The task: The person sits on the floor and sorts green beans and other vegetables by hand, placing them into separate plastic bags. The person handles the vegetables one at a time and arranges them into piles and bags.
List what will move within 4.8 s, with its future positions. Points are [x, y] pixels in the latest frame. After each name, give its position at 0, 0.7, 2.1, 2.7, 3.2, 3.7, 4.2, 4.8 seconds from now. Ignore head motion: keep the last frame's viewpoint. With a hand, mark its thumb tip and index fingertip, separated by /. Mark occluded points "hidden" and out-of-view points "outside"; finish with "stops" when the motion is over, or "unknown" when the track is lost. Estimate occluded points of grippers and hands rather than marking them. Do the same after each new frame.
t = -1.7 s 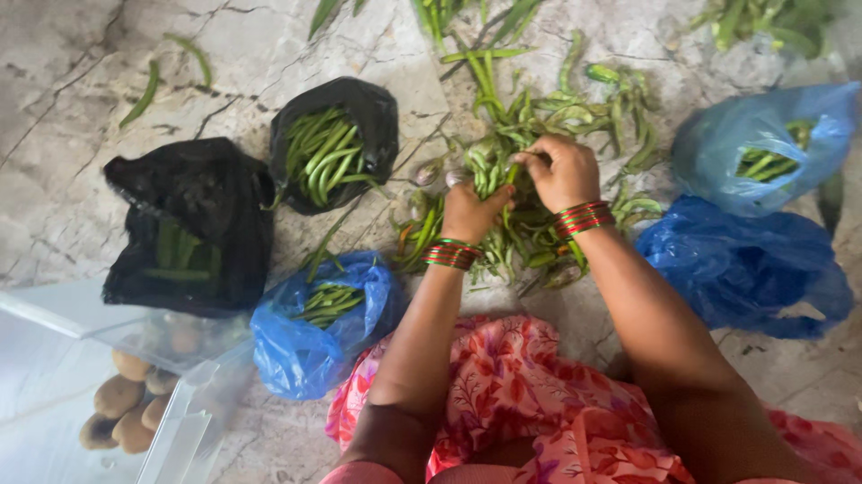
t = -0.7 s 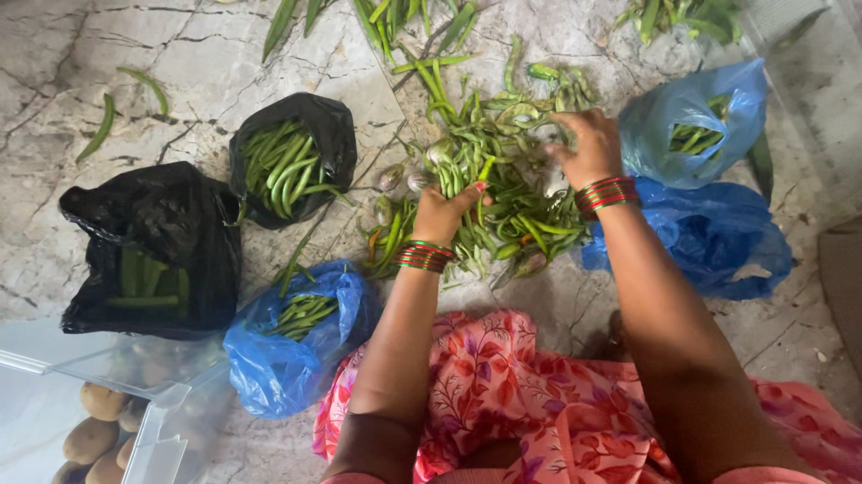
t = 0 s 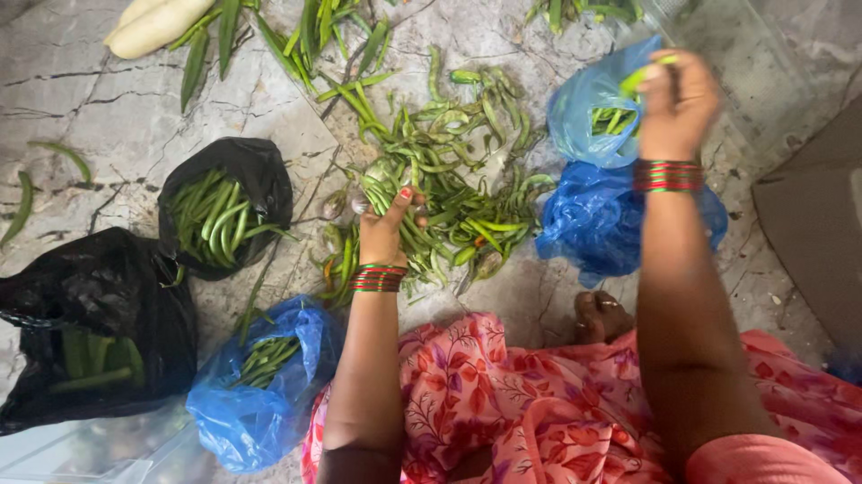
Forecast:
bunch of green beans: [393, 208] [358, 210] [372, 201] [364, 204] [337, 207] [309, 205] [321, 220] [332, 215]
thin pale green bean pod: hidden hidden [415, 167] [387, 177] [380, 178] [289, 283] [287, 348] [287, 348]
long bright green chili: hidden hidden [404, 150] [413, 153] [375, 177] [378, 177] [381, 177] [397, 185]
left hand: [406, 191]/[411, 193] [352, 202]/[353, 185] [398, 204]/[390, 191] [375, 195]/[375, 193] [365, 194]/[359, 190] [335, 202]/[327, 186] [318, 204]/[318, 204] [337, 199]/[341, 198]
right hand: [646, 71]/[647, 65] [376, 132]/[377, 115] [414, 197]/[400, 192] [421, 172]/[408, 177] [394, 194]/[387, 166] [304, 280]/[281, 282] [411, 156]/[381, 157] [418, 178]/[385, 171]

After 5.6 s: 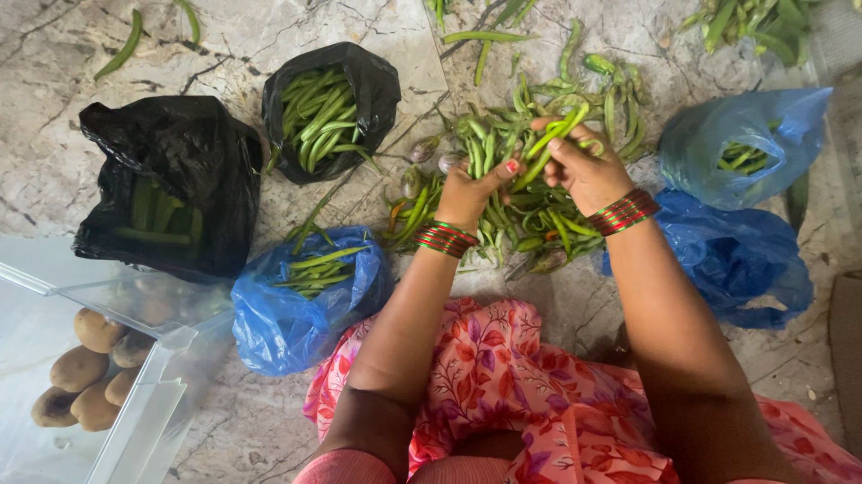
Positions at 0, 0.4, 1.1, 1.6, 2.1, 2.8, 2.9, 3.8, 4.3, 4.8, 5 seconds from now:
bunch of green beans: [481, 151] [487, 151] [469, 147] [496, 165] [475, 151] [487, 151] [497, 159] [461, 156] [498, 173] [466, 164] [466, 162]
long bright green chili: [550, 142] [548, 141] [546, 153] [571, 143] [542, 184] [543, 169] [539, 165] [518, 174] [596, 164] outside [780, 179]
left hand: [510, 164]/[510, 160] [514, 169]/[511, 169] [493, 156]/[488, 164] [524, 184]/[518, 184] [497, 160]/[497, 174] [516, 168]/[515, 153] [528, 180]/[526, 162] [495, 159]/[491, 154] [519, 187]/[518, 179] [493, 164]/[487, 145] [491, 163]/[488, 148]
right hand: [552, 144]/[539, 127] [535, 155]/[525, 148] [523, 162]/[518, 151] [575, 129]/[572, 124] [522, 179]/[515, 167] [521, 175]/[518, 165] [528, 175]/[525, 161] [516, 187]/[524, 171] [602, 179]/[603, 158] outside [768, 185]/[756, 175]

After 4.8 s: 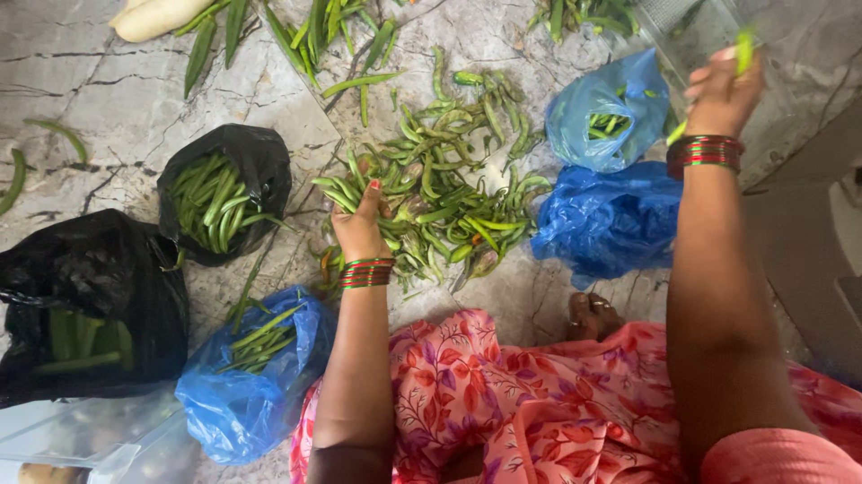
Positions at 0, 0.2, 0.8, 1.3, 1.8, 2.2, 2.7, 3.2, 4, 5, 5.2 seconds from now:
small black plastic bag of green beans: [224, 192] [224, 192] [224, 192] [224, 192] [224, 192] [224, 192] [170, 173] [232, 157] [469, 254] [465, 242] [473, 233]
bunch of green beans: [353, 192] [352, 191] [357, 192] [306, 199] [330, 192] [379, 151] [515, 142] [580, 152] [459, 226] [473, 239] hidden
long bright green chili: [742, 54] [635, 110] [629, 105] [610, 155] stops
left hand: [377, 184]/[366, 169] [374, 184]/[368, 171] [370, 185]/[371, 174] [322, 186]/[316, 172] [318, 181]/[340, 165] [365, 176]/[371, 155] [171, 216]/[82, 225] [143, 109]/[67, 82] [368, 251]/[382, 187] [482, 255]/[452, 209] [466, 253]/[441, 206]
right hand: [721, 58]/[710, 62] [633, 118]/[621, 112] [622, 118]/[621, 117] [538, 126]/[527, 121] [350, 214]/[345, 180] [384, 206]/[370, 188] [498, 134]/[497, 134] [550, 166]/[553, 152] [445, 256]/[441, 232] [497, 247]/[466, 210] [507, 215]/[512, 172]

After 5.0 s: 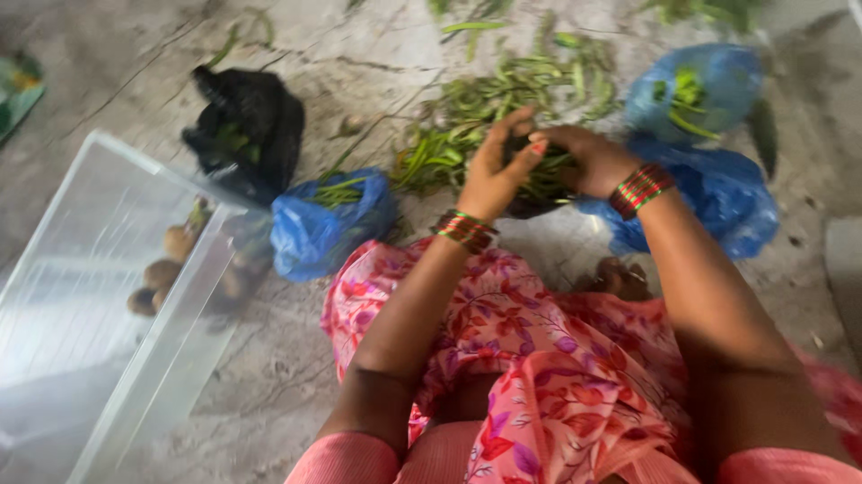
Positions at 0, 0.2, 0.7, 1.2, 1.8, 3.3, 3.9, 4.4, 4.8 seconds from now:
small black plastic bag of green beans: [536, 175] [548, 175] [532, 148] [353, 83] [356, 68] stops
green chili with stem: hidden hidden hidden hidden hidden [468, 138] [485, 148] [480, 149] [456, 149]
left hand: [541, 150]/[528, 112] [530, 150]/[522, 115] [491, 102]/[482, 76] [291, 50]/[293, 53] [435, 181]/[410, 154] [492, 152]/[491, 144] [498, 156]/[499, 162] [496, 156]/[499, 161] [481, 146]/[481, 148]
right hand: [560, 176]/[542, 137] [577, 161]/[590, 127] [588, 104]/[586, 91] [467, 51]/[466, 46] [542, 198]/[557, 175] [516, 140]/[507, 134] [505, 165]/[506, 151] [506, 155]/[512, 140] [527, 150]/[532, 136]

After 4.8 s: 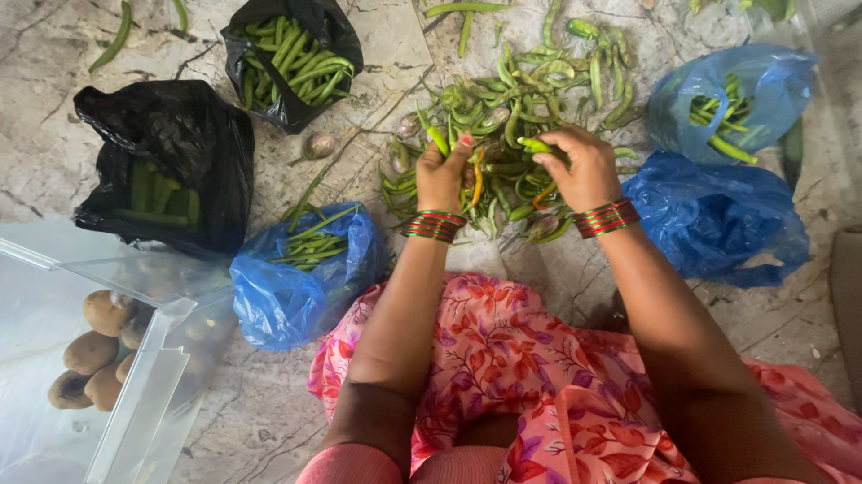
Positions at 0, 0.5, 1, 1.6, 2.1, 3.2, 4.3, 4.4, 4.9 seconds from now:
bunch of green chilies: [535, 145] [527, 151] [530, 158] [528, 173] [541, 160] [636, 168] [588, 146] [573, 145] [369, 229]
green chili with stem: [438, 140] [482, 131] [477, 146] [492, 156] [507, 168] [399, 160] [459, 149] [455, 141] [462, 111]
orange chili: [477, 181] [477, 181] [477, 181] [477, 181] [477, 181] [477, 181] [471, 150] [468, 143] [478, 110]
slender green bean pod: hidden hidden hidden hidden hidden hidden [549, 126] [541, 139] [319, 227]
left hand: [472, 140]/[470, 138] [485, 144]/[500, 128] [503, 150]/[502, 147] [497, 159]/[489, 150] [520, 177]/[509, 138] [413, 158]/[409, 162] [467, 165]/[459, 163] [464, 157]/[459, 163] [475, 129]/[484, 125]
right hand: [536, 157]/[544, 139] [509, 166]/[509, 148] [508, 171]/[522, 165] [513, 178]/[531, 173] [519, 168]/[514, 160] [614, 177]/[625, 168] [562, 160]/[560, 139] [550, 157]/[545, 144] [361, 245]/[326, 225]

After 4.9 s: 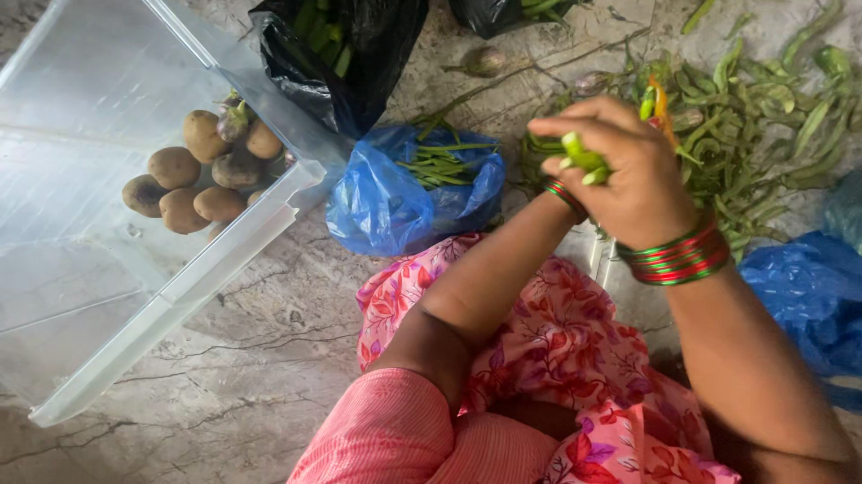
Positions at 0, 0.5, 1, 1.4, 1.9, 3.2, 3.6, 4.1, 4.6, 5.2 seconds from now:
bunch of green chilies: [585, 159] [773, 156] [759, 150] [767, 154] [746, 198] [631, 263] [645, 257] [732, 254] [705, 220] [659, 209]
green chili with stem: [648, 104] [661, 118] [655, 148] [676, 151] [674, 183] [659, 178] [590, 177] [621, 206] [612, 192] [590, 172]
orange chili: [661, 110] [678, 129] [739, 129] [745, 137] [714, 184] hidden hidden [747, 237] [709, 199] [655, 192]
left hand: [652, 127]/[660, 128] [666, 138]/[672, 139] [673, 164]/[664, 175] [679, 168]/[664, 164] [675, 197]/[670, 182] [669, 187]/[655, 174] [598, 193]/[609, 184] [633, 224]/[640, 224] [633, 213]/[622, 213] [621, 182]/[619, 180]
right hand: [559, 171]/[548, 134] [739, 145]/[735, 128] [721, 138]/[729, 132] [746, 129]/[745, 135] [744, 167]/[738, 172] [641, 281]/[639, 258] [663, 273]/[653, 256] [721, 238]/[707, 225] [681, 213]/[676, 207] [635, 218]/[660, 200]

